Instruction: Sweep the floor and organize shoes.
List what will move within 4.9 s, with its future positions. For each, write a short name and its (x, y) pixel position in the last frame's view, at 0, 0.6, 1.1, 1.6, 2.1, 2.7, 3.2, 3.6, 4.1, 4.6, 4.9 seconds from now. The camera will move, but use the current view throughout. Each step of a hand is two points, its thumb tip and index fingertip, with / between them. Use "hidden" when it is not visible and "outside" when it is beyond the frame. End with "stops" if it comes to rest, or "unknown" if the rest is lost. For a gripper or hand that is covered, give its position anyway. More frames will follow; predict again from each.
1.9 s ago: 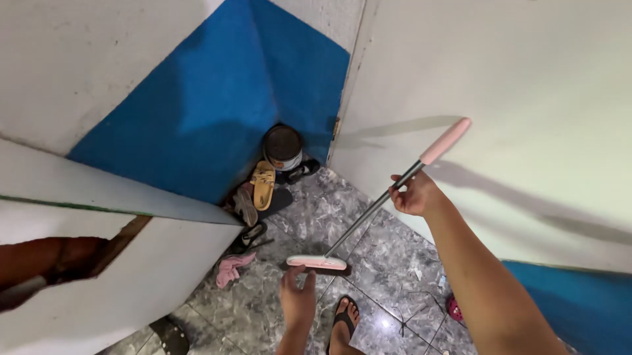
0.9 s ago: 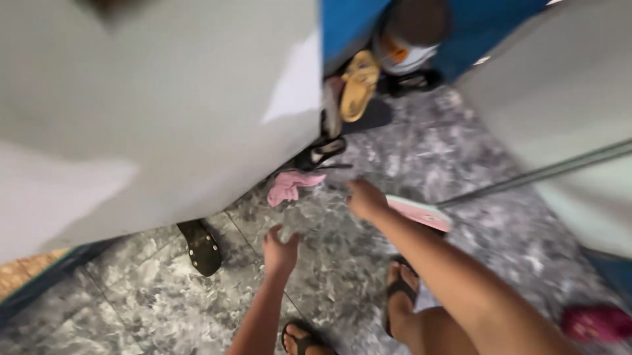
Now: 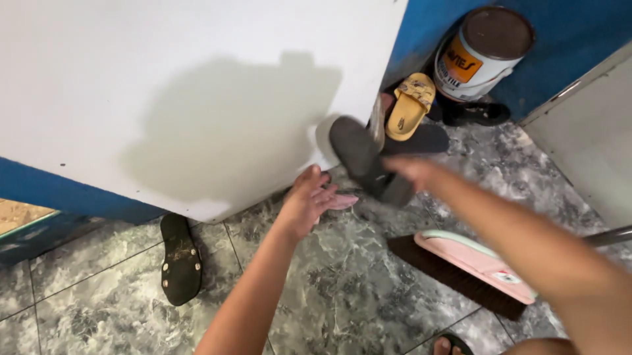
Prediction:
black strap shoe: (367, 160) (299, 233) (234, 274) (175, 253) stops
cream double-strap sandal: (376, 122) (382, 132) (388, 156) (278, 272) (223, 269) (177, 263) (144, 244) stops
white sandal with black sole: (181, 259) (181, 259) (181, 259) (193, 269) (160, 277) (164, 293) stops
yellow slide with dark slipper beneath: (410, 106) (410, 106) (410, 106) (410, 106) (410, 106) (410, 106) (410, 106) (410, 106) (364, 107) (366, 139) (378, 146)
left hand: (313, 172)/(317, 169) (320, 255)/(301, 251) (227, 280)/(229, 277) (211, 283)/(182, 281) (170, 311)/(168, 292) (126, 290)/(111, 287) (229, 225)/(224, 218) (319, 211)/(315, 205) (324, 213)/(322, 209) (330, 219)/(327, 213) (334, 221)/(330, 214)
right hand: (382, 162)/(379, 170) (365, 157)/(393, 127) (420, 153)/(417, 156) (333, 266)/(322, 246) (244, 297)/(244, 274) (195, 279)/(201, 257) (378, 236)/(383, 226) (375, 134)/(405, 120) (361, 151)/(375, 158) (395, 175)/(399, 167) (382, 174)/(386, 175)

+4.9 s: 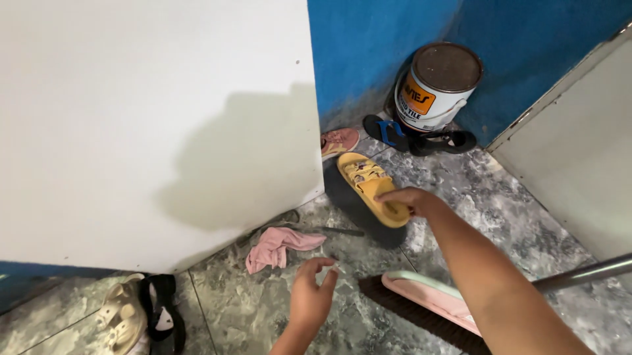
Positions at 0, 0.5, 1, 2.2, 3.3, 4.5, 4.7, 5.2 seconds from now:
yellow slide with dark slipper beneath: (372, 189) (365, 199) (355, 166) (183, 347) outside stops
black flip-flop with blue strap: (387, 133) (387, 133) (387, 133) (387, 133) (387, 133) (359, 139) (350, 174) (329, 219)
black strap shoe: (443, 143) (443, 143) (443, 143) (443, 143) (443, 143) (407, 149) (375, 185) (347, 192)
left hand: (333, 272)/(329, 263) (339, 273)/(333, 265) (335, 268)/(330, 261) outside/(178, 335) (317, 247)/(307, 238) (325, 245)/(319, 237) (337, 208)/(330, 211) (316, 201)/(343, 208)
right hand: (377, 207)/(380, 205) (356, 211)/(358, 209) (355, 167)/(371, 154) (207, 352)/(203, 317) (356, 190)/(367, 170) (365, 154)/(376, 147) (359, 182)/(371, 180) (358, 238)/(348, 230)

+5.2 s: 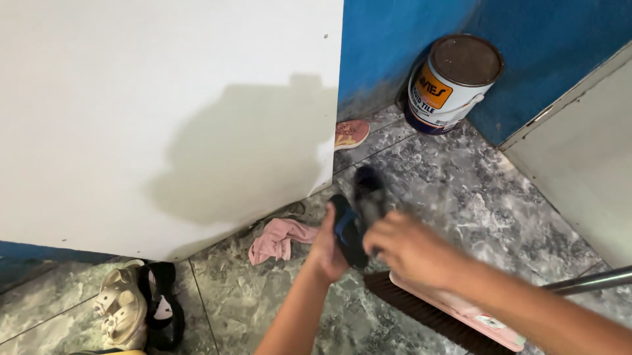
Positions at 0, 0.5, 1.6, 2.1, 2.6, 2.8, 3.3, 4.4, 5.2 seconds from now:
black flip-flop with blue strap: (347, 231) (297, 234) outside outside outside stops
black strap shoe: (370, 200) (324, 242) (181, 340) outside outside stops
pink sneaker: (351, 133) (337, 129) (276, 285) outside outside outside outside outside hidden
pink cloth: (279, 239) (279, 239) (279, 239) (279, 239) (279, 239) (279, 239) (344, 144) (79, 308) hidden
left hand: (329, 206)/(359, 214) (319, 249)/(304, 227) (181, 338)/(149, 308) outside (142, 309)/(128, 296) (204, 300)/(196, 286) (275, 215)/(266, 202) (45, 297)/(52, 283) (304, 257)/(309, 241)
right hand: (383, 259)/(372, 250) (338, 159)/(332, 134) (289, 289)/(292, 289) outside (200, 320)/(196, 295) (318, 249)/(316, 237) (340, 158)/(337, 153) (101, 317)/(89, 297) (306, 255)/(312, 242)

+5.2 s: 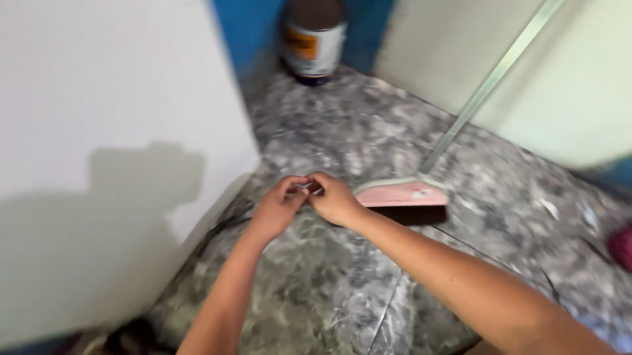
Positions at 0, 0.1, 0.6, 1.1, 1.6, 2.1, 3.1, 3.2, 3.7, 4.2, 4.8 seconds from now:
pink broom with metal handle: (403, 197) (403, 197) (403, 197) (403, 197) (403, 197) (403, 197) (403, 197) (403, 197) (403, 197) (403, 197) (445, 190)
magenta clog with charms: (622, 247) (622, 247) (622, 247) (616, 252) outside outside (484, 212) (429, 203) outside (132, 347) outside
magenta clog with charms: hidden hidden outside outside outside outside (544, 198) (468, 181) outside (183, 311) outside
left hand: (304, 193)/(303, 183) (320, 190)/(318, 181) (482, 222)/(477, 211) (565, 231)/(557, 222) (602, 251)/(613, 241) (591, 262)/(592, 253) (438, 207)/(407, 222) (388, 220)/(389, 212) outside (162, 310)/(141, 322) (336, 211)/(315, 212)
right hand: (305, 193)/(306, 184) (326, 193)/(321, 180) (561, 240)/(557, 232) (588, 253)/(609, 248) (615, 256)/(621, 253) outside (483, 260)/(464, 242) (440, 256)/(420, 243) (350, 289)/(330, 273) (345, 265)/(325, 239) (488, 151)/(478, 109)

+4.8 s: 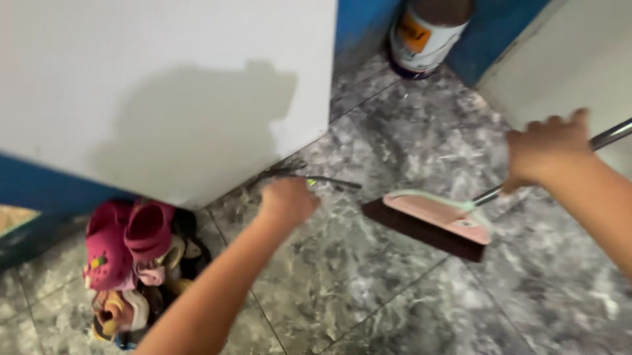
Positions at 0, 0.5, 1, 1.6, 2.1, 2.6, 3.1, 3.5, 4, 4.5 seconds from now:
pink broom with metal handle: (434, 219) (433, 243) (230, 338) (192, 322) (354, 208) (289, 296) (435, 251) (393, 332) (546, 152) (496, 8)
thin black strip: (321, 180) (321, 180) (321, 180) (321, 180) (430, 201) outside stops
left hand: (317, 199)/(299, 192) (379, 322)/(352, 303) outside outside outside outside outside outside outside/(484, 348) (493, 322)/(467, 306)
right hand: (499, 196)/(509, 146) outside outside outside outside outside outside outside outside (563, 162)/(591, 182)

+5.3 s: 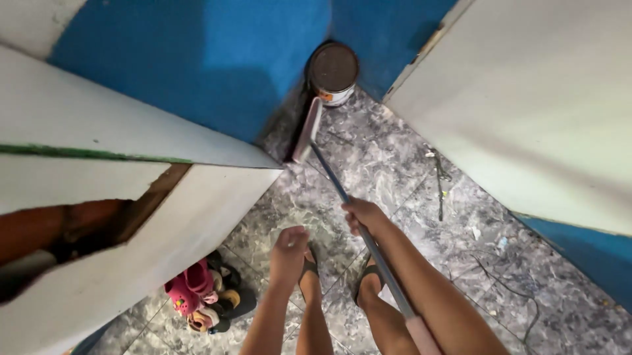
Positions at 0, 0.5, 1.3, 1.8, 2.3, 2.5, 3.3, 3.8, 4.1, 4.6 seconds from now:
pink broom with metal handle: (307, 130) (327, 151) (311, 106) (363, 143) (346, 136) (395, 161) (376, 146) (422, 182) (386, 173) (369, 197)
thin black strip: (439, 187) (439, 187) (439, 187) (439, 187) (439, 187) (439, 187) (439, 187) (458, 205) (517, 225) (517, 225)
left hand: (305, 235)/(303, 231) (315, 216)/(313, 214) (321, 205)/(318, 203) (323, 208)/(321, 207) (335, 210)/(333, 208) (333, 213)/(331, 210) (341, 216)/(337, 215) (338, 222)/(335, 220) stops
right hand: (343, 206)/(340, 199) (357, 238)/(354, 240) (340, 172)/(338, 179) (383, 215)/(385, 218) (373, 201)/(380, 217) (414, 237)/(411, 243) (381, 223)/(377, 222) (435, 250)/(437, 257) (401, 265)/(398, 262) (405, 279)/(403, 284)

